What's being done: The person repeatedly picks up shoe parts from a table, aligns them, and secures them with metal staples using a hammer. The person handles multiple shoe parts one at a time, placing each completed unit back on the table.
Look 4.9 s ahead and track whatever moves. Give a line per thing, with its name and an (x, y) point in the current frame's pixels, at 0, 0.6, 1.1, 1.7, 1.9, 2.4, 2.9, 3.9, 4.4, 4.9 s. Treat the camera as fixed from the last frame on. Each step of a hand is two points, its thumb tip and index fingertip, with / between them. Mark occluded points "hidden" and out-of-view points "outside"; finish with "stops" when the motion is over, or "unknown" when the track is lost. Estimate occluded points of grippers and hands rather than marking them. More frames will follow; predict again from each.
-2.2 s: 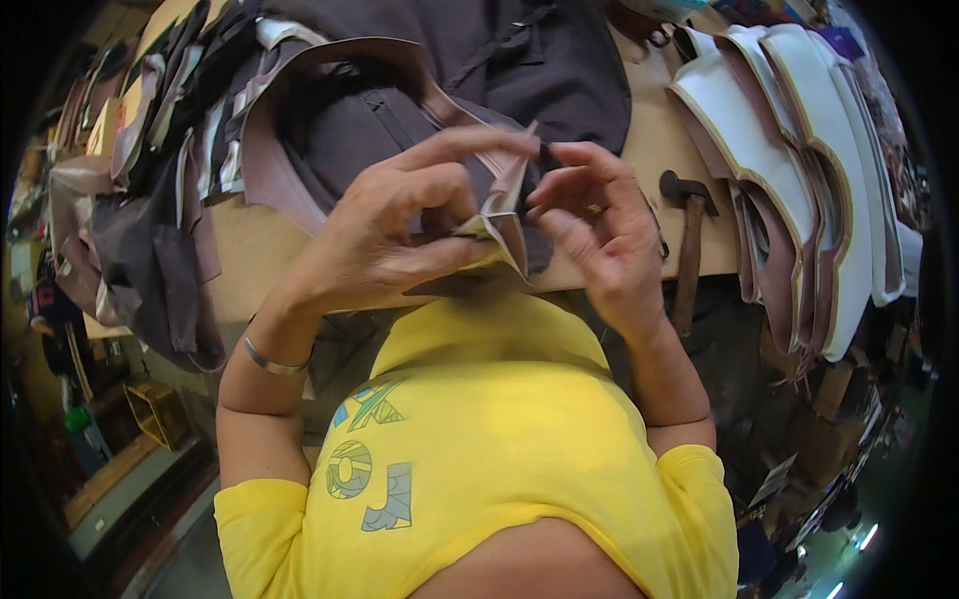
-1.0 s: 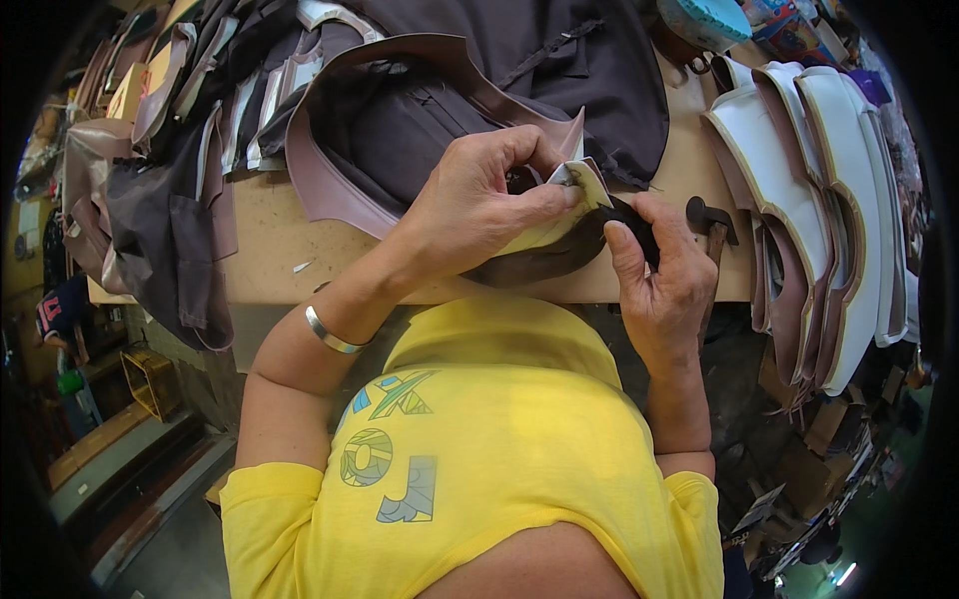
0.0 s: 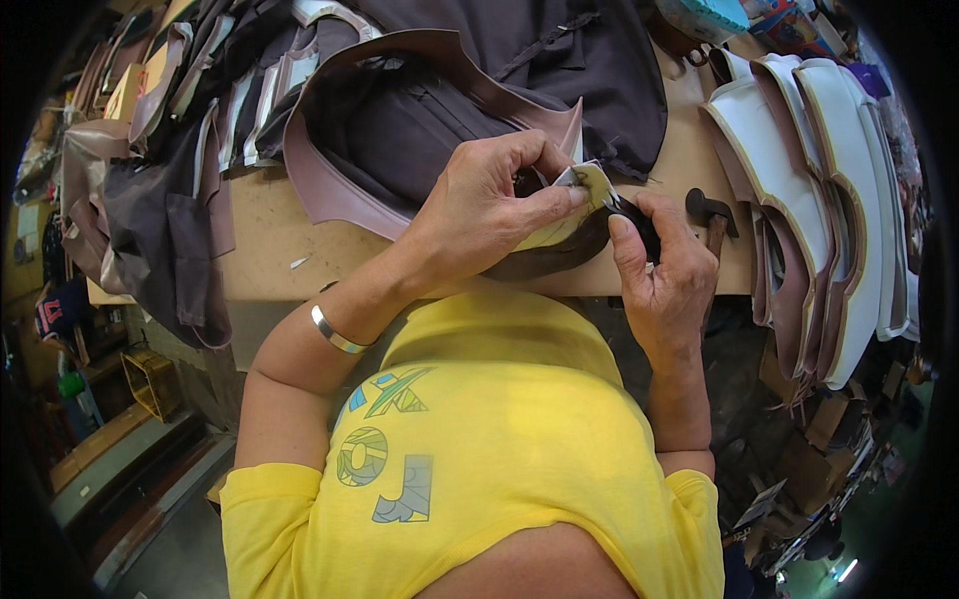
dark fabric bag lining with pink leather trim: (427, 138) (430, 140) (432, 144) (436, 145) (444, 144) (448, 148) (450, 150) (451, 135) (387, 156) (402, 159)
black thread snips: (632, 219) (627, 215) (624, 210) (643, 208) (658, 222) (627, 226) (636, 232) (668, 231) (661, 230) (650, 230)
left hand: (574, 198)/(570, 187) (578, 209)/(573, 198) (583, 214)/(577, 205) (584, 229)/(577, 221) (592, 232)/(574, 230) (597, 235)/(587, 229) (605, 250)/(592, 243) (551, 240)/(551, 227) (468, 212)/(483, 209) (451, 222)/(466, 225)
right hand: (614, 220)/(633, 206) (605, 219)/(625, 201) (607, 213)/(615, 203) (631, 214)/(621, 205) (652, 236)/(641, 229) (620, 239)/(608, 241) (623, 242)/(617, 236) (666, 231)/(679, 214) (533, 181)/(508, 122) (669, 193)/(664, 179)

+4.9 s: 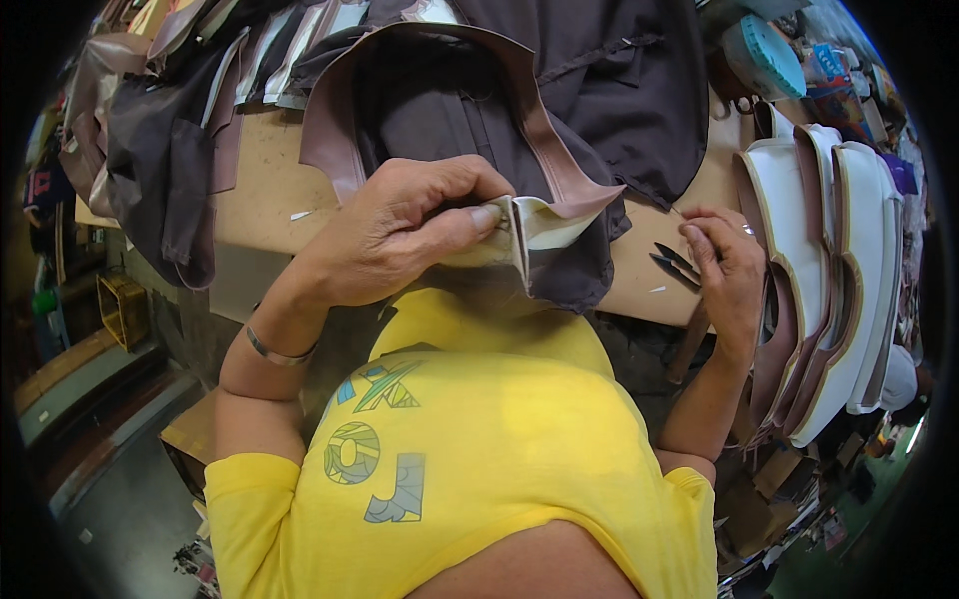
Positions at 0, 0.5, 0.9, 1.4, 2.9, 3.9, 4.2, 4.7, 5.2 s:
dark fabric bag lining with pink leather trim: (457, 135) (461, 134) (444, 130) (436, 131) (435, 143) (441, 149) (439, 147) (439, 147) (445, 153)
left hand: (497, 214)/(506, 219) (501, 213)/(510, 218) (533, 228)/(537, 227) (548, 254)/(529, 233) (525, 297)/(501, 266) (485, 272)/(510, 264) (485, 266)/(509, 258) (492, 276)/(510, 255) (495, 267)/(481, 262)
right hand: (695, 231)/(693, 217) (677, 235)/(677, 198) (588, 254)/(590, 164) (541, 250)/(538, 156) (561, 226)/(563, 153) (574, 229)/(551, 228) (545, 255)/(549, 249) (544, 265)/(548, 250) (549, 273)/(556, 255)

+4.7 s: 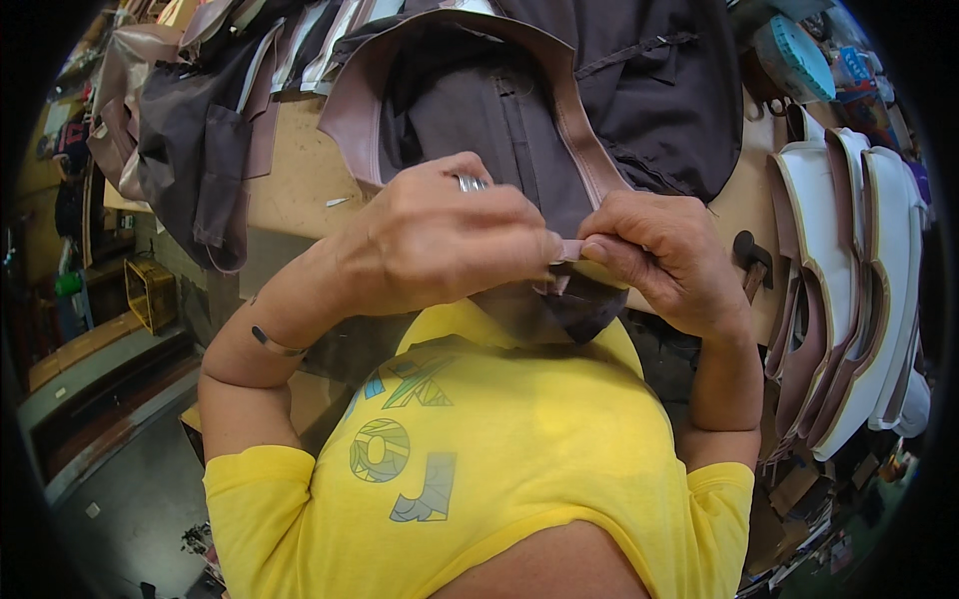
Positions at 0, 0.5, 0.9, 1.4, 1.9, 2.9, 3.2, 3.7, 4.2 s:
dark fabric bag lining with pink leather trim: (482, 132) (490, 138) (491, 138) (495, 180) (568, 56) (582, 108) stops
hammer with wooden handle: (752, 276) (752, 276) (752, 276) (752, 276) (752, 276) (733, 253) (712, 262) (710, 283) (743, 282)
left hand: (534, 262)/(552, 240) (537, 253)/(522, 249) (534, 261)/(526, 249) (411, 73)/(417, 51) unknown
right hand: (584, 254)/(589, 239) (589, 262)/(597, 244) (587, 263)/(599, 249) (543, 355)/(566, 342) (687, 208)/(691, 195) (721, 285)/(740, 245) (708, 292)/(718, 253) (705, 301)/(719, 268) (723, 307)/(754, 279)

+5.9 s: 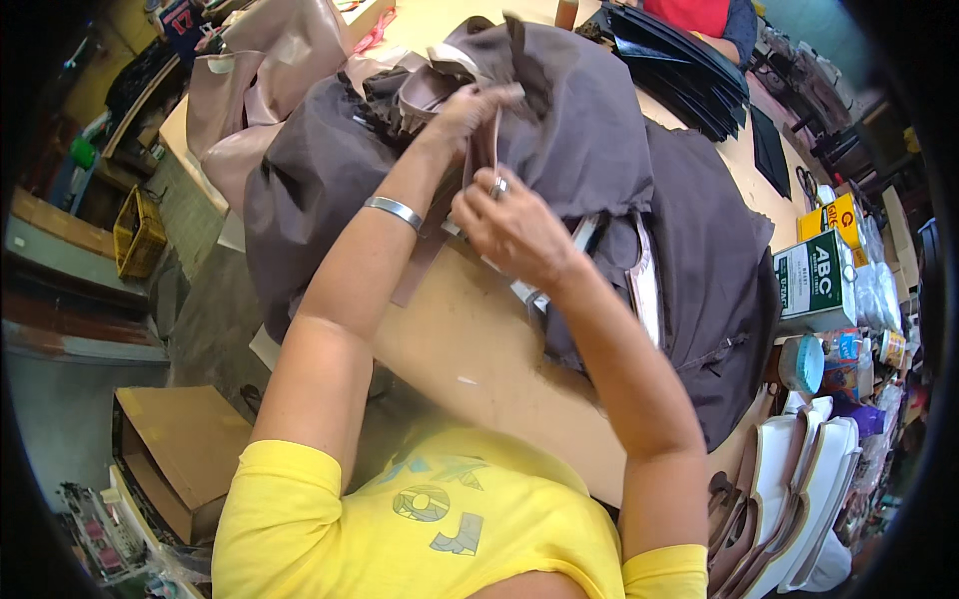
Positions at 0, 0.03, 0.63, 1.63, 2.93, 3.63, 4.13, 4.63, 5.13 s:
dark fabric bag lining with pink leather trim: (554, 127) (556, 131) (526, 118) (541, 112) stops
dark fabric bag lining with pink leather trim: (697, 285) (697, 285) (697, 285) (697, 285) (671, 307) (671, 322) (669, 325) (644, 306) (665, 337)
left hand: (517, 99)/(515, 86) (524, 118)/(516, 93) (445, 93)/(441, 82) (491, 43)/(486, 24) (636, 334)/(629, 333) (675, 407)/(670, 404) (677, 370)/(676, 331) (581, 296)/(593, 259) (652, 418)/(657, 404)
right hand: (479, 224)/(467, 207) (471, 240)/(456, 219) (549, 364)/(548, 349) (549, 365)/(548, 348) (639, 369)/(662, 352) (672, 366)/(689, 335) (675, 351)/(703, 311) (727, 350)/(740, 326) (730, 387)/(747, 359)

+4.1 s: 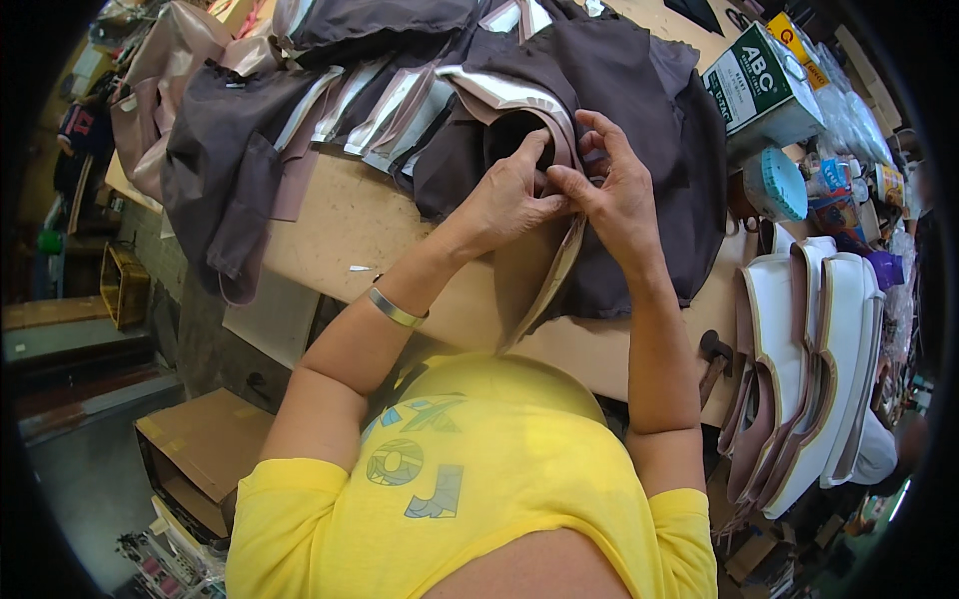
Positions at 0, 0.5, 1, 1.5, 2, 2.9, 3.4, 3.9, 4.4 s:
dark fabric bag lining with pink leather trim: (577, 165) (567, 166) (569, 176) (594, 221) (579, 192) (562, 186) stops
black thread snips: (669, 355) (669, 355) (669, 355) (684, 343) (702, 329) (667, 298) stops
left hand: (574, 196)/(561, 155) (439, 152)/(434, 112) (543, 253)/(543, 234) (494, 224)/(462, 214) (616, 263)/(619, 252) (626, 262)/(629, 249) (626, 267)/(629, 254) stops
right hand: (558, 171)/(581, 119) (664, 179)/(673, 149) (652, 199)/(662, 157) (666, 348)/(679, 324) (692, 332)/(687, 317) (639, 296)/(660, 264) (640, 294)/(666, 263) (643, 299)/(666, 270) (643, 302)/(661, 273)

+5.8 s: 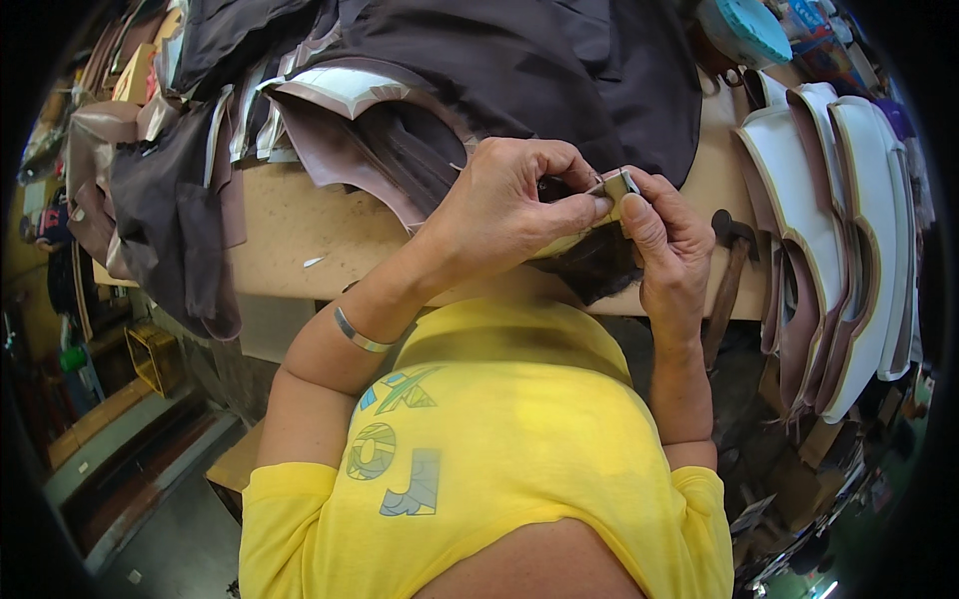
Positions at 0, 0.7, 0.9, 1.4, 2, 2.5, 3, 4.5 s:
dark fabric bag lining with pink leather trim: (465, 117) (475, 116) (478, 117) (478, 121) (484, 115) (425, 112) (380, 154) (396, 169)
black thread snips: (631, 189) (636, 212) (642, 219) (644, 222) (690, 241) (686, 272) hidden hidden
left hand: (591, 208)/(592, 197) (597, 209)/(591, 206) (597, 210)/(589, 207) (598, 230)/(598, 224) (552, 230)/(552, 208) (426, 244)/(439, 221) (426, 294)/(417, 244) (452, 302)/(451, 274)
right hand: (621, 199)/(615, 177) (636, 221)/(625, 193) (627, 227)/(623, 208) (631, 230)/(622, 216) (687, 240)/(701, 226) (483, 207)/(408, 135) (467, 217)/(399, 176) (468, 236)/(414, 200)

